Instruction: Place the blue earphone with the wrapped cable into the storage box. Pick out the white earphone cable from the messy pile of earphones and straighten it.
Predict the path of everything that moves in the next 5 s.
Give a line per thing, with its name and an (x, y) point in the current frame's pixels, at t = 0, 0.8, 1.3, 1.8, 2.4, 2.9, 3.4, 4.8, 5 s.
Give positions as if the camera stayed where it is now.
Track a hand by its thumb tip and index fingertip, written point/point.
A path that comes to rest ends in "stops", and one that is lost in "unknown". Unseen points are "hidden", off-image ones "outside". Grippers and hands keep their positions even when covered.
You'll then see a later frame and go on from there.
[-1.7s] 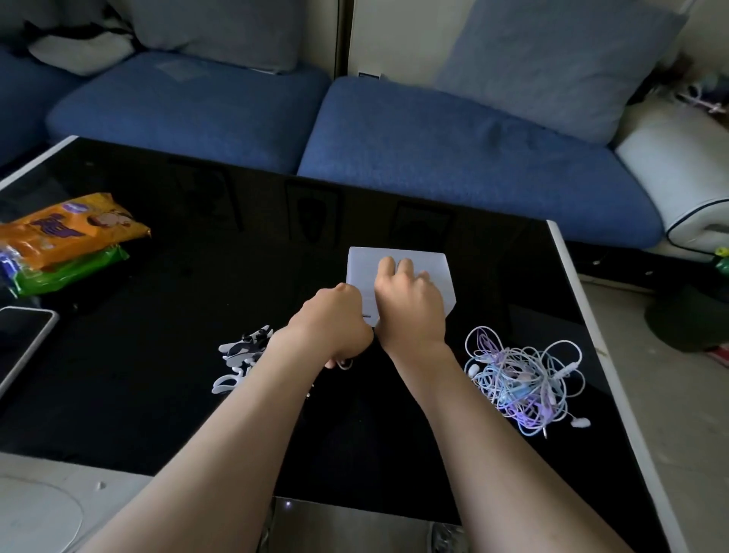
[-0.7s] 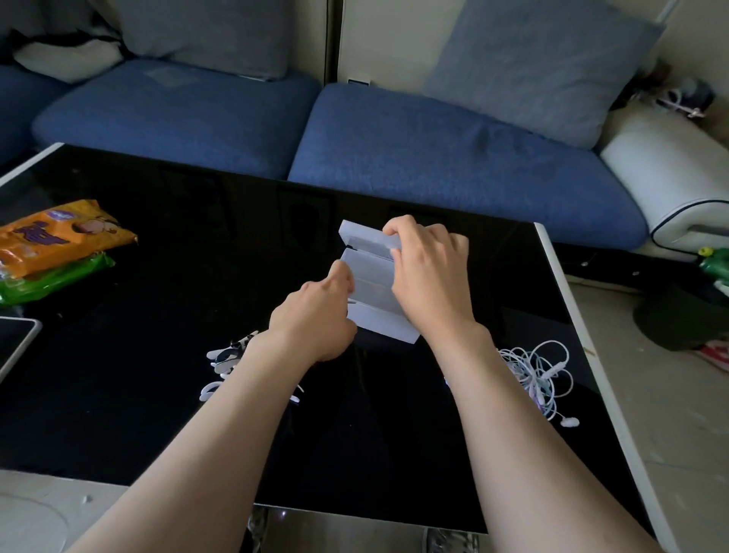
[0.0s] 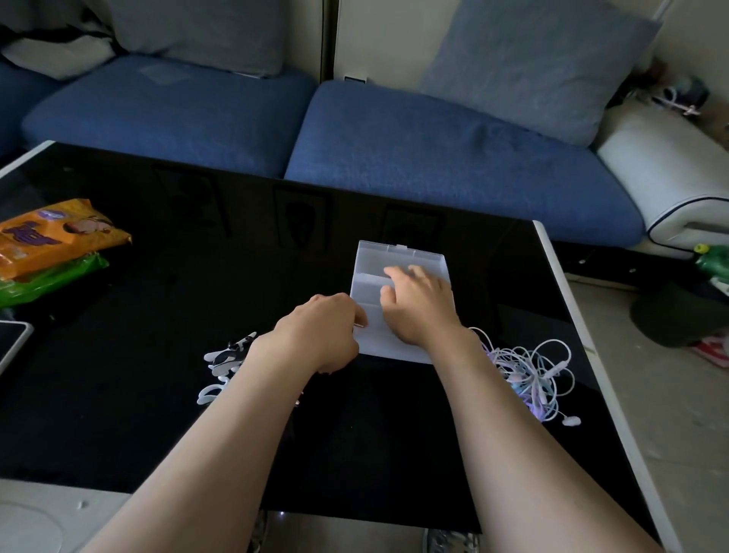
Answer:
coiled dark blue earphone: hidden (375, 322) (371, 323) (353, 324) (343, 302) stops
tangled pile of earphones: (527, 377) (527, 377) (527, 377) (527, 377) (527, 377) (510, 403) (522, 343) (444, 395) (440, 400)
left hand: (343, 342)/(363, 318) (383, 307)/(392, 317) (362, 350)/(359, 290) (357, 339)/(335, 315) (415, 366)/(426, 363) (440, 391)/(441, 369) (458, 306)/(467, 318) (391, 317)/(365, 333) (389, 325)/(366, 333)
right hand: (391, 285)/(392, 268) (375, 321)/(371, 283) (370, 334)/(375, 302) (373, 323)/(364, 323) (526, 362)/(530, 318) (509, 397)/(523, 381) (537, 308)/(531, 344) (463, 335)/(483, 333) (462, 340)/(489, 336)

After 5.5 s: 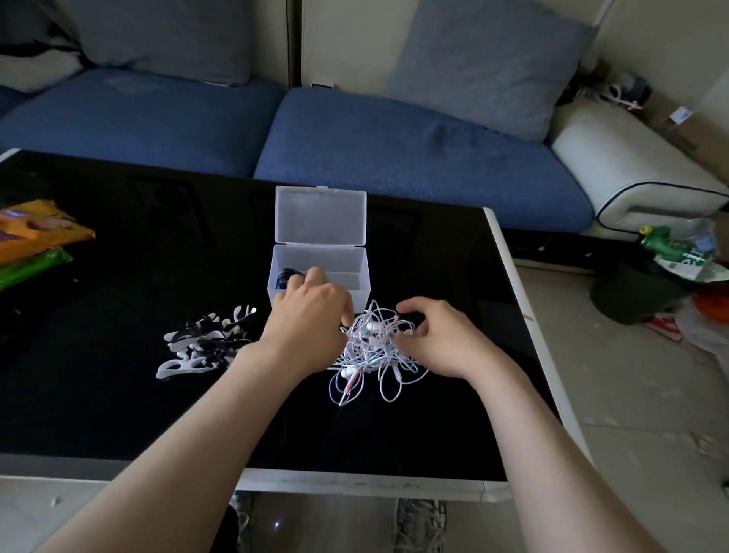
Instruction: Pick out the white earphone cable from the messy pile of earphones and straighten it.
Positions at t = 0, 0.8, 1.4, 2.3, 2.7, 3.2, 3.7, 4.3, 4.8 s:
tangled pile of earphones: (371, 348) (375, 364) (377, 364) (371, 349) (368, 352) (384, 362) (384, 366) (374, 381) (365, 334)
white earphone cable: hidden hidden hidden (354, 233) (400, 291) hidden hidden hidden (384, 269)
left hand: (341, 331)/(350, 320) (352, 345)/(382, 344) (386, 341)/(382, 336) (338, 242)/(341, 245) (355, 259)/(374, 265) (367, 350)/(375, 328) (373, 363)/(363, 330) (350, 338)/(355, 346) (371, 259)/(376, 265)
right hand: (392, 335)/(397, 303) (395, 340)/(384, 338) (382, 331)/(381, 336) (440, 325)/(423, 313) (396, 307)/(388, 322) (429, 313)/(426, 330) (431, 346)/(397, 341) (400, 346)/(400, 357) (387, 290)/(386, 256)

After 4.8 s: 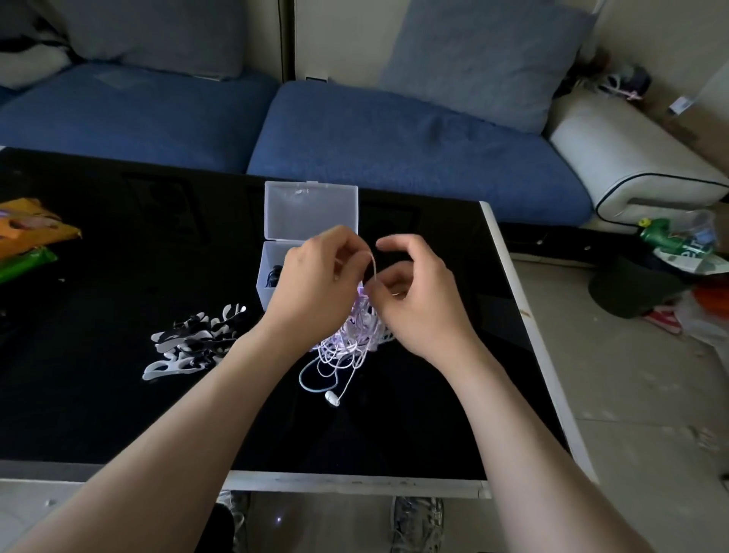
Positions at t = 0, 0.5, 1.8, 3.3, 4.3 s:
tangled pile of earphones: (352, 333) (357, 334) (337, 384) (359, 329) (362, 346)
white earphone cable: (374, 265) (413, 238) (369, 284) (403, 297) (366, 299)
left hand: (360, 255)/(365, 261) (345, 237)/(344, 243) (366, 273)/(355, 305) (346, 281)/(339, 286) (361, 302)/(368, 283)
right hand: (377, 286)/(375, 251) (430, 253)/(407, 291) (322, 348)/(343, 369) (421, 294)/(406, 315) (368, 307)/(368, 303)

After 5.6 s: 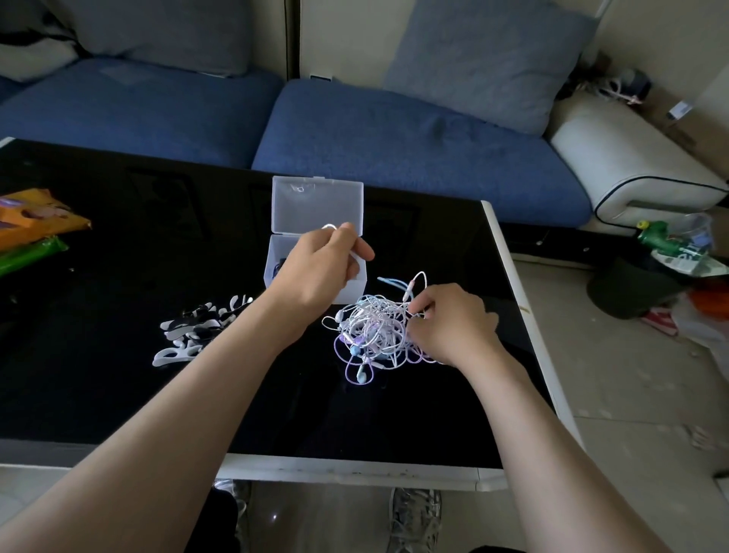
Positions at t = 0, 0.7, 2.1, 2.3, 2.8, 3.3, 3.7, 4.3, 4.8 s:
tangled pile of earphones: (375, 333) (371, 335) (377, 333) (365, 338) (365, 338) (365, 338) (365, 338) (349, 342) (354, 345)
white earphone cable: (333, 227) hidden (396, 253) (412, 221) (421, 272) (429, 452) (313, 426) (278, 426) (280, 419)
left hand: (344, 230)/(368, 261) (311, 315)/(311, 304) (343, 206)/(346, 219) (349, 219)/(348, 231) (347, 253)/(352, 279) (317, 282)/(337, 299) (331, 314)/(300, 342) (289, 357)/(301, 348) (341, 344)/(331, 325)
right hand: (415, 321)/(408, 311) (405, 315)/(393, 319) (424, 300)/(418, 329) (460, 255)/(432, 256) (492, 258)/(462, 253) (403, 410)/(380, 429) (378, 385)/(366, 396) (391, 348)/(367, 342) (356, 321)/(359, 315)

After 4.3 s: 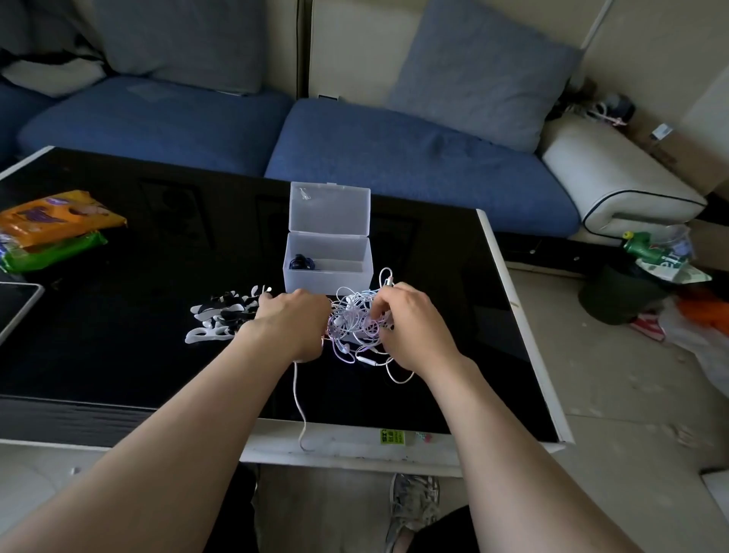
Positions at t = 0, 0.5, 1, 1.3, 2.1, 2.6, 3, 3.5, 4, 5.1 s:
tangled pile of earphones: (358, 325) (363, 327) (359, 329) (370, 321) (399, 327) (399, 327) (419, 330) (406, 331) (398, 329) (371, 323)
white earphone cable: (296, 393) (298, 387) (304, 384) (309, 378) (396, 262) (412, 389) (412, 409) (454, 412) (454, 406) (393, 382)
left hand: (306, 334)/(317, 328) (351, 325)/(343, 308) (361, 303)/(346, 308) (347, 298)/(341, 302) (371, 244)/(357, 267) (378, 378)/(421, 405) (402, 371)/(403, 348) (390, 337)/(388, 324) (385, 310)/(386, 314) (351, 305)/(354, 317)
right hand: (395, 329)/(374, 321) (365, 304)/(368, 299) (367, 315)/(369, 299) (383, 272)/(386, 271) (418, 268)/(411, 287) (468, 328)/(442, 336) (441, 358)/(442, 341) (441, 339)/(422, 339) (431, 321)/(409, 315) (404, 322)/(383, 318)

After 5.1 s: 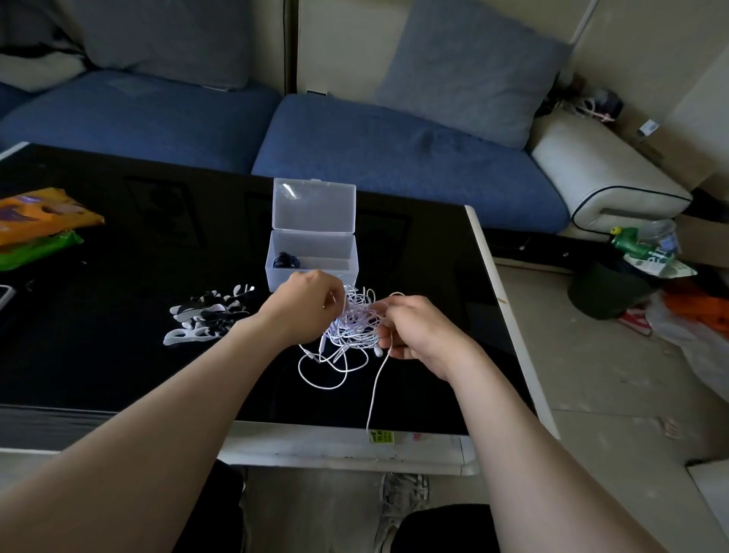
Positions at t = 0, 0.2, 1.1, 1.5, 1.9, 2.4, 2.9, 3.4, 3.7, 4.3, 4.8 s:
left hand: (334, 304)/(337, 316) (343, 309)/(344, 307) (357, 329)/(358, 313) (363, 317)/(353, 315) (361, 299)/(352, 297) (352, 259)/(349, 262) (361, 269)/(345, 269) (350, 286)/(348, 289) (337, 238)/(340, 241) (336, 233)/(330, 238) (362, 254)/(360, 262)
right hand: (388, 320)/(367, 316) (369, 295)/(368, 320) (376, 321)/(367, 330) (376, 303)/(374, 311) (359, 283)/(362, 283) (374, 298)/(374, 290) (360, 301)/(361, 312) (384, 310)/(380, 307) (388, 317)/(365, 301) (363, 316)/(371, 336) (364, 309)/(368, 324)

